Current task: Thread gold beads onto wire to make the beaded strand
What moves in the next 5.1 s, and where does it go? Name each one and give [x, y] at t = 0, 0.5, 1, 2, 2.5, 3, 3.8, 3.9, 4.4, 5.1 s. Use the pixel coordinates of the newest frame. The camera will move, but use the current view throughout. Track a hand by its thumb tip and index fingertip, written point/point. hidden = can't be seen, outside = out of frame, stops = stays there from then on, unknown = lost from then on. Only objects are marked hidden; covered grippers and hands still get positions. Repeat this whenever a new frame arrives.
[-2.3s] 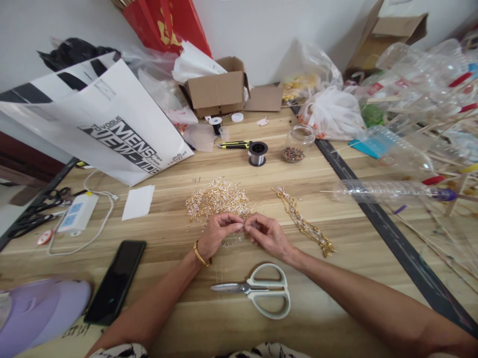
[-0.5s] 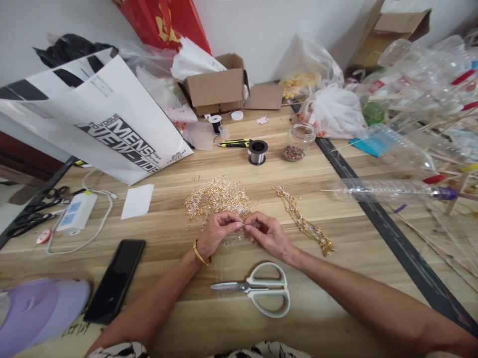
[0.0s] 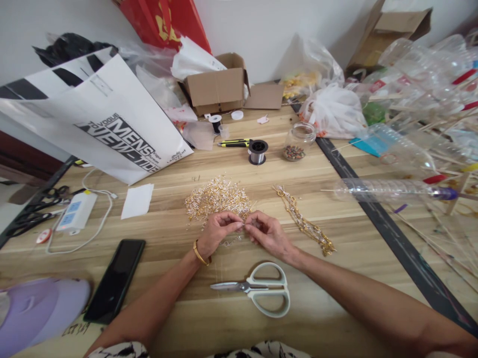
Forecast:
left hand: [244, 225]/[242, 224] [245, 226]/[243, 224] [245, 226]/[243, 224] [245, 227]/[244, 225] [245, 225]/[244, 227] [245, 224]/[243, 226] [247, 228]/[248, 230] [248, 229]/[249, 231] [245, 224]/[245, 219] [247, 232]/[246, 230]

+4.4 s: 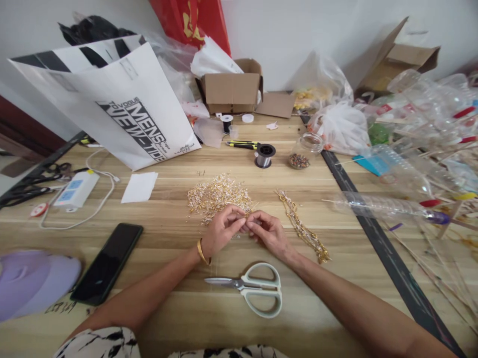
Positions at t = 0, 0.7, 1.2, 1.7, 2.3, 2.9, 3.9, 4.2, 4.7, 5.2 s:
left hand: [248, 221]/[247, 216] [249, 229]/[247, 227] [246, 227]/[245, 223] [245, 224]/[245, 222] stops

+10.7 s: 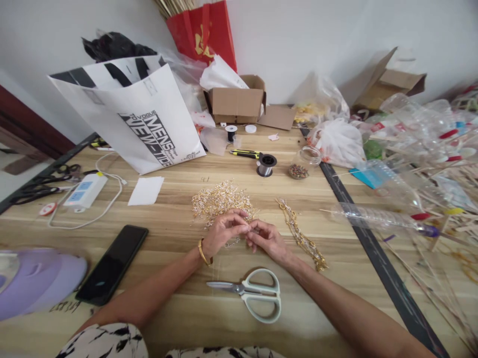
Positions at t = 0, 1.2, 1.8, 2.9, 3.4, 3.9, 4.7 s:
left hand: [249, 228]/[249, 231] [243, 220]/[242, 224] [245, 225]/[242, 229] [245, 226]/[243, 229] [245, 223]/[247, 222] [247, 227]/[245, 229] [246, 222]/[243, 226]

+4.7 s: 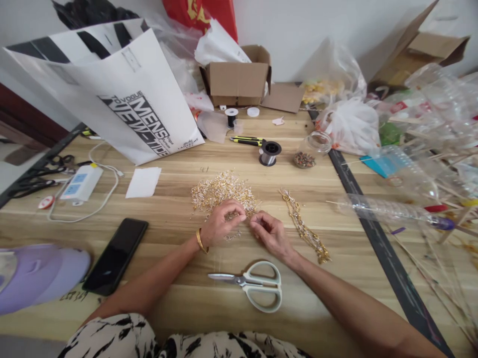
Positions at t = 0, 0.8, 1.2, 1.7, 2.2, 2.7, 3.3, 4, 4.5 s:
thin wire with threaded beads: [238, 234] [239, 233] [238, 234] [239, 234] [248, 227] [239, 235] stops
left hand: [247, 216]/[245, 220] [238, 223]/[235, 228] [239, 221]/[237, 224] [240, 226]/[239, 228] [248, 241]/[244, 242] [241, 223]/[239, 224] [243, 219]/[243, 218] [235, 213]/[237, 214] [240, 225]/[238, 227]

